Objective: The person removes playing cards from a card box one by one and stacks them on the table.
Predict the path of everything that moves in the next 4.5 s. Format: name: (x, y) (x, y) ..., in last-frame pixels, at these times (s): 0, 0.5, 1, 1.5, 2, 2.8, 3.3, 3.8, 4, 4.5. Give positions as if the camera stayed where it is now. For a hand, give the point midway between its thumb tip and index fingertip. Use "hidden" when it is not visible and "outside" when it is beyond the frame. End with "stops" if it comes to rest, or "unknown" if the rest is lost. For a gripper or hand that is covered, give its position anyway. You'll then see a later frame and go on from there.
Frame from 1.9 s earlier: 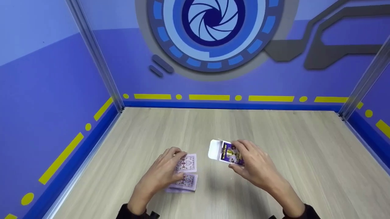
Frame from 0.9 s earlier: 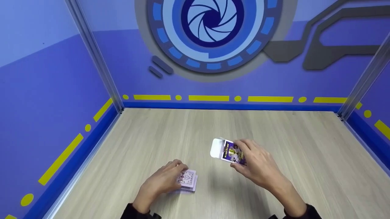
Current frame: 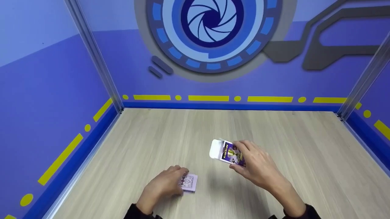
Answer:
purple card box with white flap: (233, 154) (232, 154) (232, 155) (230, 156) (224, 162) (218, 169) (219, 167) (222, 163) (221, 165) (226, 162)
pink-backed playing card: hidden hidden hidden hidden hidden (204, 168) (203, 167) (201, 164) (200, 166) (196, 163)
left hand: (187, 184) (194, 185) (193, 186) (192, 165) (206, 167) (207, 168) (205, 167) (200, 162) (204, 168) (199, 165)
right hand: (233, 158) (233, 158) (232, 158) (231, 160) (225, 166) (218, 171) (219, 170) (222, 167) (221, 168) (226, 165)

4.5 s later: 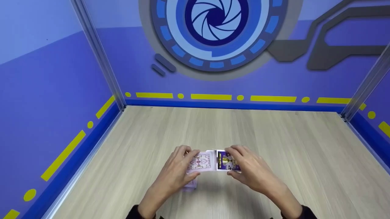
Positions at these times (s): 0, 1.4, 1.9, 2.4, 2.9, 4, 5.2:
purple card box with white flap: (229, 161) (233, 154) (233, 154) (232, 156) (232, 156) (230, 157) (224, 165)
pink-backed playing card: (199, 161) (183, 170) (184, 176) (185, 179) stops
left hand: (201, 164) (185, 172) (185, 179) (185, 182) (185, 183) (186, 181) (207, 164)
right hand: (228, 164) (234, 158) (233, 158) (233, 158) (232, 159) (232, 160) (224, 168)

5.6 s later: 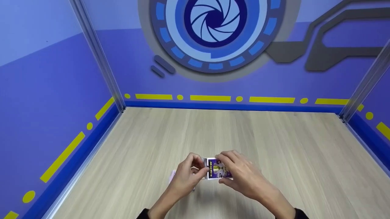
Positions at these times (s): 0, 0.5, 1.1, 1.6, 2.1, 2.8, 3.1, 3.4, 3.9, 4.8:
purple card box with white flap: (219, 168) (219, 169) (224, 163) (223, 164) (225, 162) (230, 154) stops
pink-backed playing card: (205, 168) (205, 168) (202, 162) (202, 164) (200, 161) (184, 165) (184, 171) (184, 178) (185, 180) (189, 181)
left hand: (208, 167) (207, 167) (200, 159) (204, 168) (201, 164) (187, 166) (185, 172) (184, 179) (184, 182) (195, 184)
right hand: (219, 171) (219, 171) (223, 166) (222, 167) (224, 165) (232, 158) stops

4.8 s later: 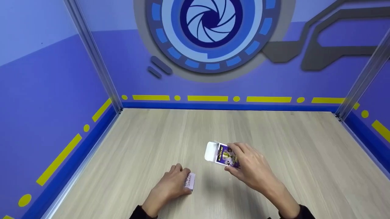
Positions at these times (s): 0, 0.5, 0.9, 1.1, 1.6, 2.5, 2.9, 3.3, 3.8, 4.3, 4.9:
purple card box with white flap: (228, 156) (227, 156) (226, 157) (224, 160) (219, 165) (216, 168) (219, 164) (219, 164) (218, 167) (223, 161) (231, 154)
pink-backed playing card: hidden hidden hidden hidden hidden (202, 167) (201, 164) (201, 164) (199, 168) (196, 163) (182, 168)
left hand: (193, 184) (194, 185) (193, 165) (195, 160) (203, 165) (203, 167) (200, 159) (202, 162) (204, 174) (195, 165) (181, 169)
right hand: (228, 160) (229, 160) (227, 161) (225, 163) (220, 168) (216, 171) (219, 168) (219, 168) (218, 170) (223, 164) (232, 156)

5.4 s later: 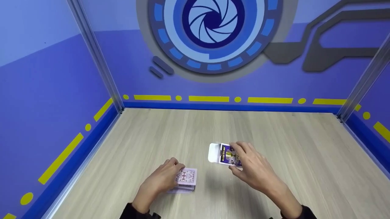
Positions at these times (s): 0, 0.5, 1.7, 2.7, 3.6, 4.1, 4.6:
purple card box with white flap: (231, 155) (231, 156) (230, 157) (222, 164) (217, 169) (219, 166) (219, 165)
left hand: (182, 178) (181, 182) (189, 185) (204, 164) (204, 170) (201, 164) (199, 163)
right hand: (232, 158) (231, 159) (230, 160) (222, 167) (217, 171) (219, 169) (219, 169)

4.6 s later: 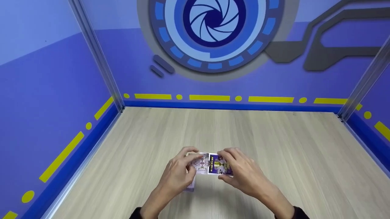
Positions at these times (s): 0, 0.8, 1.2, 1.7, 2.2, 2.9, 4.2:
purple card box with white flap: (220, 164) (223, 162) (229, 156) (230, 154) (231, 155) (230, 155) (225, 159)
pink-backed playing card: (201, 164) (198, 162) (186, 160) (182, 165) (182, 174) (184, 179) (189, 183)
left hand: (200, 162) (200, 164) (188, 162) (184, 168) (184, 177) (184, 181) (202, 160)
right hand: (220, 168) (222, 166) (229, 160) (231, 158) (231, 158) (230, 159) (226, 163)

